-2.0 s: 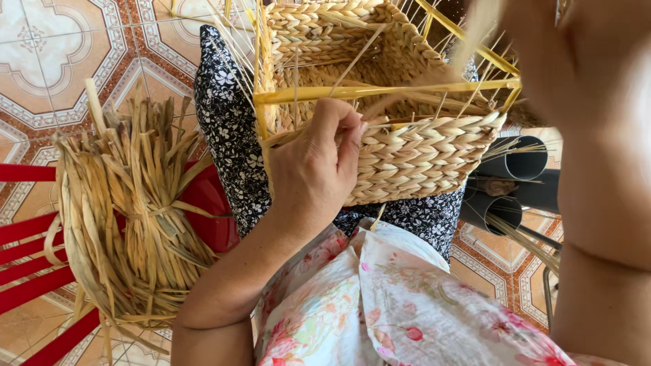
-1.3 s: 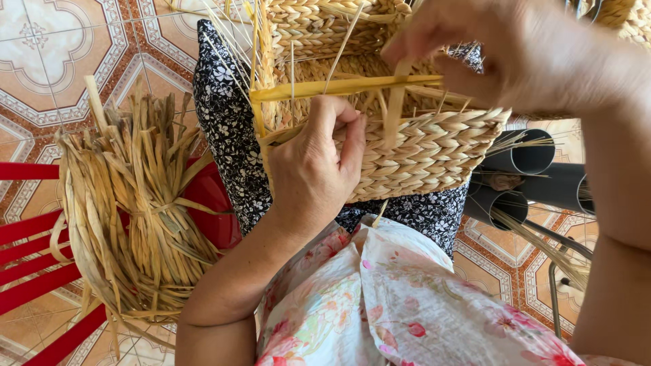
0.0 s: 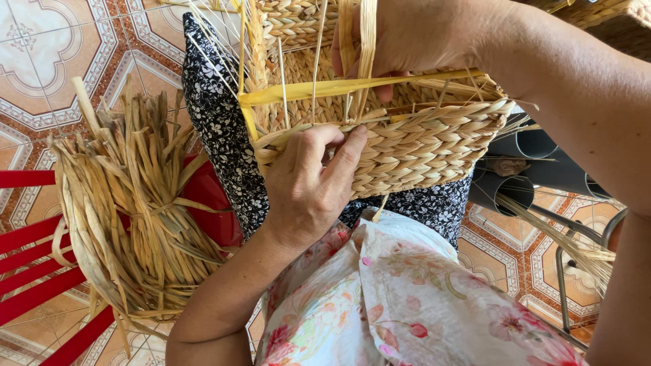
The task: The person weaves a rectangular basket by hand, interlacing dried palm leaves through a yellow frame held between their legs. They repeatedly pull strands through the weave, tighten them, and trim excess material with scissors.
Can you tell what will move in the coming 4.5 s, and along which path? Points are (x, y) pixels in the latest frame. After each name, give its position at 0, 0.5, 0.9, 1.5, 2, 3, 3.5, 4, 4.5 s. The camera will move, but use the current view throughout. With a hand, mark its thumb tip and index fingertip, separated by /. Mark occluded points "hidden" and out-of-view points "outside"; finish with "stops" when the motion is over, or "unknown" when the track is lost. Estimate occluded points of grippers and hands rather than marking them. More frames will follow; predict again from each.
dried palm leaf weaving strand: (367, 25) (379, 25) (376, 26) (366, 24) (364, 37) (379, 241) (463, 236) (408, 50) hidden
right hand: (341, 69)/(337, 70) (342, 76)/(338, 84) (346, 93)/(341, 100) (361, 69)/(362, 75) (364, 148)/(369, 129) (397, 192)/(386, 182) (409, 190)/(410, 186) (445, 21)/(457, 17) unknown

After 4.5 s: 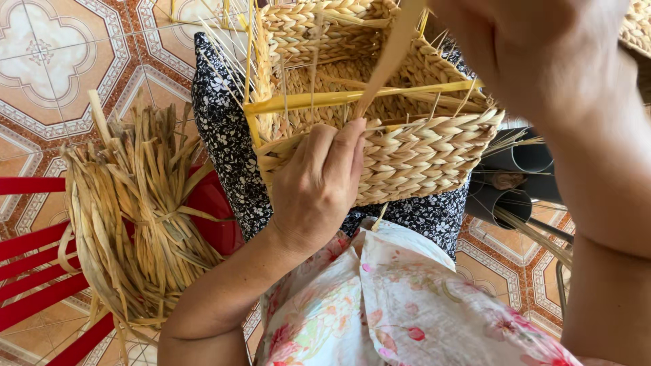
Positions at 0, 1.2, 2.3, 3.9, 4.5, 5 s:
dried palm leaf weaving strand: hidden (376, 37) (353, 69) (402, 244) (436, 32) (419, 46)
left hand: (359, 141)/(359, 119) (362, 152)/(372, 132) (364, 141)/(363, 119) (361, 137)/(364, 120) (363, 136)/(370, 113) (369, 136)/(367, 117)

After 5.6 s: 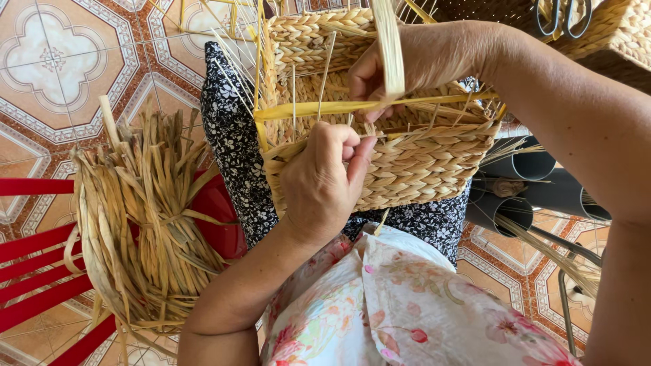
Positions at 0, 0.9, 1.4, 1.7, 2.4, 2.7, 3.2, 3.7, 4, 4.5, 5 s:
dried palm leaf weaving strand: (392, 61) (379, 54) (378, 49) (377, 54) (376, 58) (372, 68) (368, 82) (433, 192) (493, 176) (414, 61) (367, 96)
left hand: (374, 137)/(355, 140) (371, 148)/(365, 140) (368, 155)/(378, 129) (366, 157)/(377, 134) (368, 158)/(381, 134) (370, 155)/(380, 134) (372, 139)/(372, 115) (366, 135)/(371, 118) (360, 134)/(371, 121) (363, 142)/(375, 115) (365, 137)/(374, 112)
right hand: (361, 125)/(364, 120) (373, 14)/(392, 28) (380, 13)/(382, 29) (363, 60)/(360, 69) (365, 72)/(364, 82) (365, 113)/(366, 118) (431, 125)/(428, 94) (515, 271)/(521, 275) (592, 166)/(555, 167) (383, 93)/(377, 86) (370, 89)/(372, 102)

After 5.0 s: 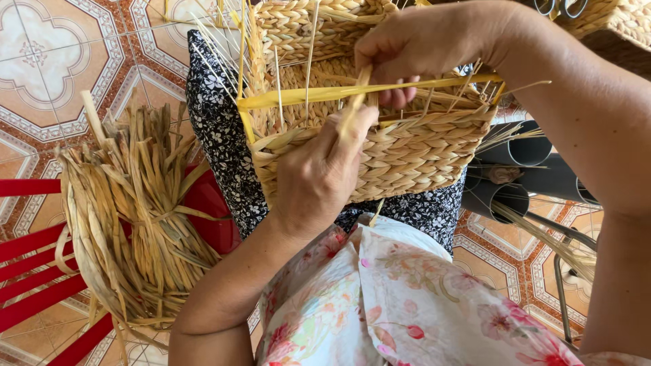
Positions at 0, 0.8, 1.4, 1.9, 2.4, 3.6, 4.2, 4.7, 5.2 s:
dried palm leaf weaving strand: (360, 89) (374, 74) (385, 61) (384, 65) (380, 65) (373, 131) (459, 185) (564, 91) (389, 91)
left hand: (359, 133)/(367, 107) (358, 144)/(372, 124) (363, 151)/(374, 129) (364, 151)/(375, 131) (375, 142)/(370, 129) (388, 190)/(370, 178) (355, 123)/(369, 103) (347, 134)/(379, 119) (367, 135)/(375, 112)

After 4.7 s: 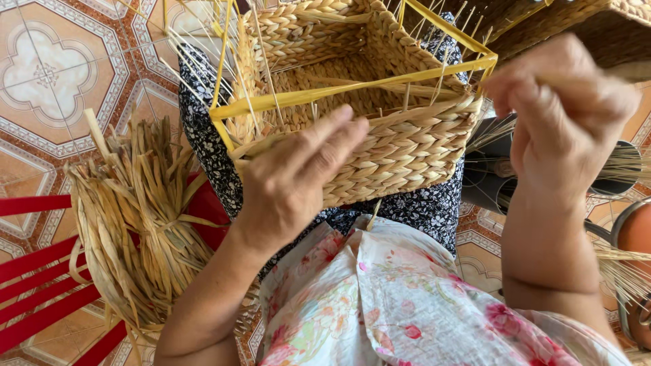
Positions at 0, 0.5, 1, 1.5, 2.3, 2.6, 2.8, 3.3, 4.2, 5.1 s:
dried palm leaf weaving strand: (544, 81) (369, 92) (374, 64) (368, 47) (350, 62) (357, 63) (355, 71) (356, 71) (369, 88) (356, 97)
left hand: (328, 138)/(358, 122) (348, 138)/(354, 114) (348, 130)/(345, 113) (345, 143)/(360, 125) (344, 148)/(365, 125) (345, 149)/(366, 126) (345, 149)/(366, 126) (347, 152)/(368, 127) (352, 129)/(343, 124) (352, 119)/(340, 112)
right hand: (525, 82)/(508, 88) (375, 104)/(351, 97) (364, 44)/(376, 46) (383, 21)/(402, 26) (347, 80)/(352, 86) (344, 78)/(354, 79) (345, 87)/(360, 86) (343, 90)/(354, 92) (359, 120)/(361, 120) (448, 50)/(443, 10)

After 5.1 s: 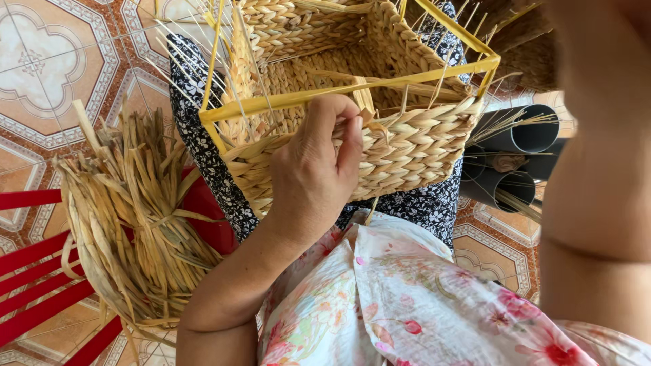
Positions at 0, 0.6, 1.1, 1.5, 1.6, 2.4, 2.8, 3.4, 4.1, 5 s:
dried palm leaf weaving strand: (363, 100) (389, 172) (456, 178) (365, 86) (339, 60) (339, 58) (363, 100) (366, 77) (357, 70) (366, 86)
left hand: (358, 122)/(347, 115) (356, 120)/(347, 110) (358, 136)/(361, 119) (354, 143)/(359, 119) (356, 144)/(359, 115) (364, 126)/(350, 132) (364, 121)/(355, 127) (365, 124)/(357, 118) (369, 134)/(347, 120) (368, 133)/(350, 121)
right hand: (457, 52)/(453, 11) (415, 202)/(424, 208) (523, 213)/(523, 219) unknown

